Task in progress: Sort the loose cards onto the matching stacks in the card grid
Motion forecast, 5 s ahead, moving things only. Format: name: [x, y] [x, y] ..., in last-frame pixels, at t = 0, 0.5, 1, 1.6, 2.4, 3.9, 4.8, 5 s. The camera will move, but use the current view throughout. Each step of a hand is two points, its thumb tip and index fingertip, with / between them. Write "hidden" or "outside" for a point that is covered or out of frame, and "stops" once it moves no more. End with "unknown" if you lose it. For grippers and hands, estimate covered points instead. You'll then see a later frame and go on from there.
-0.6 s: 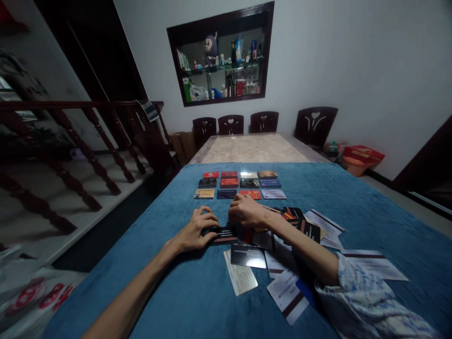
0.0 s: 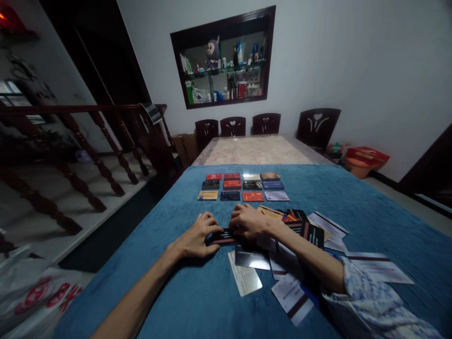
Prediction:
black card with pinkish stripe: [223, 236] [222, 232] [219, 221] [218, 219] [220, 217] [213, 186] [211, 183] [210, 183]
left hand: [217, 246]/[225, 236] [212, 236]/[216, 233] [210, 222]/[211, 228] [207, 221]/[214, 217] [210, 224]/[216, 210] [206, 194]/[210, 186] [205, 188]/[209, 185] [204, 188]/[209, 185]
right hand: [236, 234]/[232, 233] [232, 238]/[228, 231] [229, 220]/[232, 227] [232, 221]/[221, 213] [231, 225]/[223, 208] [220, 194]/[220, 187] [219, 187]/[219, 183] [219, 187]/[218, 184]

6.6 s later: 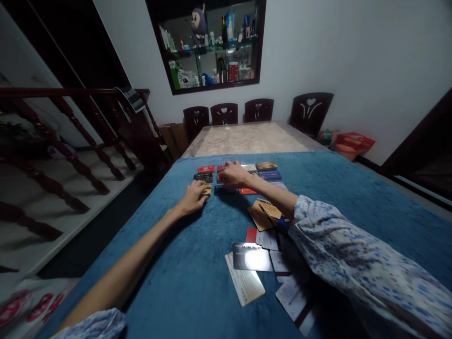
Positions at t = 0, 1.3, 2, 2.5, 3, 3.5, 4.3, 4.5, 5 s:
glossy black card with white text: [252, 257] [250, 252] [234, 239] [230, 231] [229, 221] stops
left hand: [207, 195]/[212, 189] [239, 248]/[247, 238] [222, 251]/[230, 237] [220, 229]/[224, 233] [217, 230]/[225, 215] [218, 233]/[223, 212] stops
right hand: [223, 181]/[223, 183] [243, 220]/[239, 221] [246, 247]/[238, 232] [240, 238]/[238, 234] [245, 227]/[231, 214] [242, 228]/[233, 211] [241, 231]/[235, 214] stops

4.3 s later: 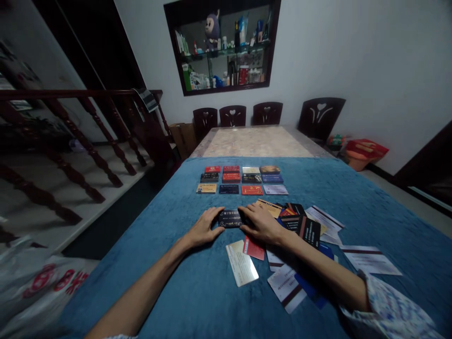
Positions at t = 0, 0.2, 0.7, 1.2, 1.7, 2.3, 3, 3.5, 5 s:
glossy black card with white text: [230, 218] [229, 219] [229, 218] [225, 207] [212, 184] [208, 175] stops
left hand: [221, 229]/[226, 209] [221, 228]/[226, 210] [222, 227]/[227, 209] [217, 215]/[223, 201] [206, 192]/[210, 181] [201, 182]/[206, 173] [202, 181]/[208, 176] [202, 181]/[209, 173] [266, 226]/[260, 213]
right hand: [241, 226]/[237, 211] [241, 227]/[236, 211] [240, 226]/[237, 212] [234, 215]/[233, 201] [221, 192]/[220, 182] [216, 179]/[215, 174] [216, 181]/[216, 176] [217, 180]/[216, 175] [261, 203]/[253, 201]

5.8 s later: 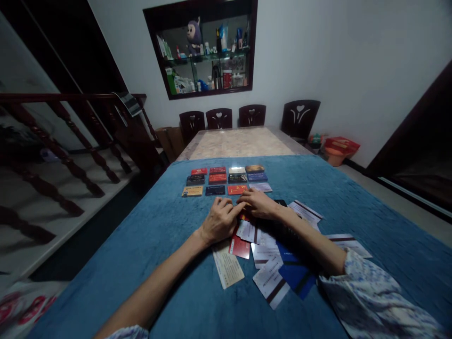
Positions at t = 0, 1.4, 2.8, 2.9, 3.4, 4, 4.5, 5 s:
yellow card: [239, 209] [225, 208] [221, 210] [220, 210] [212, 207] [195, 195] [191, 191] [191, 192]
left hand: [236, 215]/[245, 205] [211, 214]/[218, 204] [214, 218]/[217, 203] [212, 218]/[216, 203] [202, 215]/[208, 201] [188, 204]/[194, 192] [185, 198]/[190, 190] [185, 198]/[191, 191]

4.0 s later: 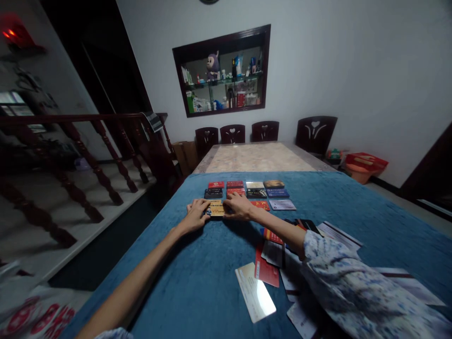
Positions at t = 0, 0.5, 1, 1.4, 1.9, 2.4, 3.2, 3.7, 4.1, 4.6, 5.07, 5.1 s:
red card: [267, 267] [267, 267] [267, 267] [267, 267] [267, 267] [267, 267] [263, 259] [248, 244] stops
left hand: [208, 216]/[213, 204] [203, 210]/[209, 202] [203, 210]/[209, 203] [203, 210]/[209, 202] [202, 215]/[206, 204] [225, 231]/[227, 230] [268, 271]/[259, 241] [243, 242]/[244, 234] [244, 250]/[246, 245] [244, 256]/[244, 249] [237, 243]/[240, 247] [236, 242]/[239, 246]
right hand: [225, 217]/[227, 211] [219, 209]/[220, 205] [220, 209]/[220, 207] [220, 208]/[220, 206] [221, 208]/[221, 202] [237, 214]/[231, 204] [259, 232]/[251, 224] [257, 239]/[251, 233] [260, 251]/[255, 240] [260, 250]/[255, 240] [261, 241]/[254, 239] [261, 239]/[255, 239]

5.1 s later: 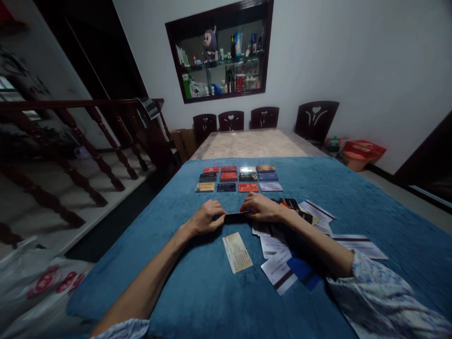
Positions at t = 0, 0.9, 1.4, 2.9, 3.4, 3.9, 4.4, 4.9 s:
red card: [237, 218] [233, 206] [239, 200] [228, 204] [226, 204] [226, 202] [216, 186] [209, 171]
left hand: [224, 216]/[227, 221] [220, 210]/[224, 209] [223, 211]/[227, 211] [217, 209]/[222, 200] [219, 213]/[222, 197] [218, 210]/[222, 196] [208, 192]/[213, 182] [203, 176]/[205, 171]
right hand: [247, 215]/[242, 215] [245, 209]/[243, 210] [241, 198]/[240, 197] [238, 208]/[229, 199] [237, 210]/[231, 196] [237, 209]/[231, 195] [225, 191]/[222, 181] [217, 175]/[217, 169]

